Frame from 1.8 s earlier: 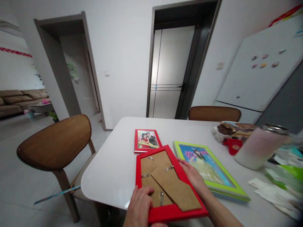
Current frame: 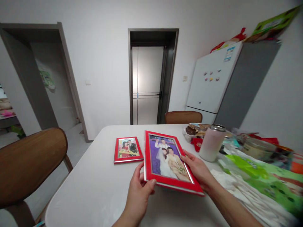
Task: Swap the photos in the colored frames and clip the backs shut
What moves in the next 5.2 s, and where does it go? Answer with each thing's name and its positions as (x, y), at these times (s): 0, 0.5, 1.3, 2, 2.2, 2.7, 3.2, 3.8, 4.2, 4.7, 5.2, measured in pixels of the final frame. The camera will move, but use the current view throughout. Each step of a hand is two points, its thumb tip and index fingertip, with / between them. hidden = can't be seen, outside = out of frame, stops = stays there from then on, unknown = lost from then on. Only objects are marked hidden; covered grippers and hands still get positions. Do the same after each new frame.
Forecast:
red frame with purple wedding photo: (168, 161) (176, 164) (175, 159) stops
small red picture frame: (128, 149) (128, 149) (127, 164) (113, 173) (108, 182) (124, 184) (123, 183) (126, 185) stops
brown backing board with clips: hidden hidden hidden hidden (98, 184) (115, 183) (113, 179) (115, 185) (116, 184) (116, 186) (114, 185)
photo of couple in red dress and dark suit: (128, 149) (128, 149) (127, 163) hidden hidden hidden hidden hidden hidden hidden hidden
left hand: (157, 176)/(145, 161) (165, 189)/(161, 169) (139, 202)/(133, 178) (110, 199)/(96, 180) (98, 198)/(84, 184) (107, 222)/(107, 197) (117, 219)/(118, 203) (116, 222)/(117, 209) (118, 223)/(119, 210) (119, 222)/(119, 207) (119, 221)/(119, 203)
right hand: (179, 156)/(175, 149) (185, 160)/(183, 155) (144, 178)/(142, 167) (126, 192)/(126, 175) (121, 198)/(121, 178) (130, 200)/(125, 194) (122, 196)/(118, 198) (134, 173)/(133, 175) (113, 177)/(113, 180) (122, 168)/(120, 167) (130, 189)/(127, 177)

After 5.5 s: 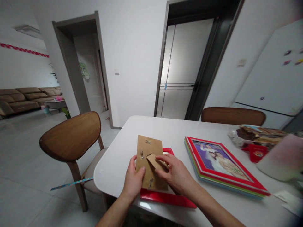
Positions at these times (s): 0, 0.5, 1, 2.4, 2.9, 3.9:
small red picture frame: (165, 180) (163, 173) (169, 176) stops
brown backing board with clips: (151, 163) (125, 167) stops
photo of couple in red dress and dark suit: hidden (162, 173) (164, 168) (142, 169) (159, 165) (168, 176)
left hand: (144, 166)/(140, 156) (115, 167)/(112, 156) (186, 198)/(182, 170) (147, 195)/(151, 172) (149, 164)/(148, 156) (156, 195)/(157, 173)
right hand: (159, 166)/(157, 158) (180, 174)/(178, 162) (181, 167)/(183, 154) (150, 165)/(146, 161) (171, 164)/(167, 156) (174, 166)/(179, 160)

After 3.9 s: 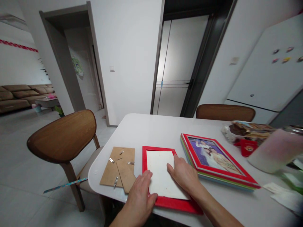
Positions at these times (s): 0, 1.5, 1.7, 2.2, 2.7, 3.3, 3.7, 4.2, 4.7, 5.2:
brown backing board with clips: (120, 167) (165, 171) (164, 171) (165, 172) (163, 172) (162, 169) (161, 169) (160, 167) (161, 172) (161, 176)
left hand: (152, 194)/(153, 172) (161, 189)/(162, 176) (170, 205)/(162, 180) (163, 208)/(159, 190) (160, 208)/(157, 194) (159, 209)/(157, 194) (158, 210)/(156, 194) (159, 210)/(156, 194) (159, 208)/(157, 192) (160, 212)/(156, 193)
right hand: (170, 163)/(174, 157) (177, 188)/(174, 175) (178, 189)/(174, 178) (177, 172)/(172, 171) (172, 198)/(162, 193) (162, 194)/(159, 196) (163, 190)/(159, 193) (158, 175)/(153, 176) (148, 165)/(148, 170) (155, 154)/(155, 156)

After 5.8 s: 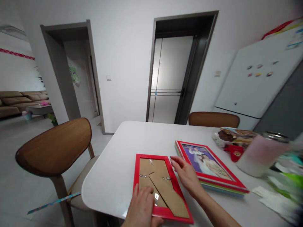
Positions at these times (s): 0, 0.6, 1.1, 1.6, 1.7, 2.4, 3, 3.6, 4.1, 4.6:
red frame with purple wedding photo: (206, 163) (206, 163) (206, 163) (168, 162) (157, 155) hidden hidden hidden (156, 143) (156, 143)
small red picture frame: (158, 183) (191, 155) (208, 159) (169, 145) (158, 140) (161, 140) (161, 140) (158, 140) (178, 145) (175, 202)
green picture frame: (213, 185) (213, 185) (213, 185) (169, 164) (158, 157) stops
brown backing board with clips: (158, 182) hidden hidden hidden hidden hidden hidden hidden hidden (174, 201)
photo of couple in red dress and dark suit: hidden (191, 154) (208, 158) (169, 144) (158, 139) (161, 140) (161, 140) (158, 140) (177, 145) hidden
left hand: (163, 221)/(159, 200) (184, 156)/(165, 143) (202, 173)/(191, 159) (161, 153)/(157, 148) (150, 147)/(148, 145) (169, 146)/(150, 124) (162, 148)/(157, 142) (160, 142)/(158, 146) (174, 160)/(167, 147) (158, 187)/(149, 167)
right hand: (171, 160)/(168, 158) (207, 160)/(200, 152) (227, 162)/(219, 157) (183, 152)/(176, 147) (171, 145)/(164, 142) (175, 148)/(178, 126) (165, 151)/(160, 145) (165, 142)/(169, 147) (194, 148)/(197, 142) outside

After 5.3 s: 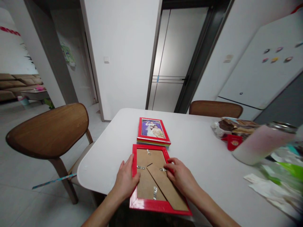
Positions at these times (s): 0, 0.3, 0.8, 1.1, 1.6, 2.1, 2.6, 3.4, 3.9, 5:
small red picture frame: (155, 176) (156, 176) (155, 176) (155, 176) (153, 176) (153, 175) (154, 176) (156, 179) (158, 176) (169, 179)
brown backing board with clips: (155, 175) (155, 175) (154, 173) (154, 173) (151, 173) (153, 173) (153, 176) (152, 169) (112, 170) (109, 168)
photo of couple in red dress and dark suit: hidden hidden hidden hidden hidden hidden hidden hidden (157, 174) (140, 172)
left hand: (137, 171)/(136, 153) (136, 171)/(133, 153) (128, 173)/(127, 153) (128, 173)/(132, 160) (128, 172)/(131, 173) (133, 172)/(135, 163) (134, 175)/(137, 161) (139, 167)/(138, 157) (104, 163)/(104, 159) (120, 181)/(119, 165)
right hand: (169, 169)/(163, 168) (166, 171)/(161, 166) (163, 193)/(151, 190) (160, 194)/(150, 197) (153, 194)/(148, 193) (142, 172)/(140, 169) (148, 152)/(148, 153) (157, 173)/(153, 163) (172, 169)/(172, 158) (185, 170)/(183, 159)

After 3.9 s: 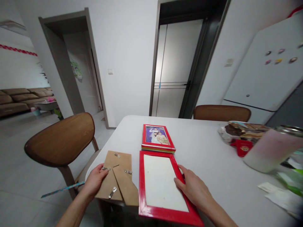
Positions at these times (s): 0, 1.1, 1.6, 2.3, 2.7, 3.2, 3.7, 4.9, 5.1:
small red picture frame: (163, 184) (175, 187) (172, 184) stops
brown backing board with clips: (117, 177) (115, 175) (115, 175) (115, 175) (115, 175) (115, 175) (115, 175) (170, 180) (170, 180)
photo of couple in red dress and dark suit: (163, 182) (145, 180) (149, 180) (162, 175) (183, 184) (173, 182) (171, 183) hidden hidden
left hand: (110, 169)/(110, 166) (126, 188)/(125, 172) (138, 201)/(141, 179) (155, 178)/(152, 166) (168, 203)/(161, 178) (166, 214)/(167, 190) (149, 214)/(152, 184) (167, 209)/(166, 191) (175, 219)/(167, 194)
right hand: (178, 177)/(177, 165) (191, 177)/(189, 166) (171, 176)/(171, 165) (176, 172)/(175, 161) (188, 169)/(191, 159) (176, 167)/(177, 157) (173, 170)/(173, 160) (188, 205)/(179, 188) (187, 196)/(179, 186)

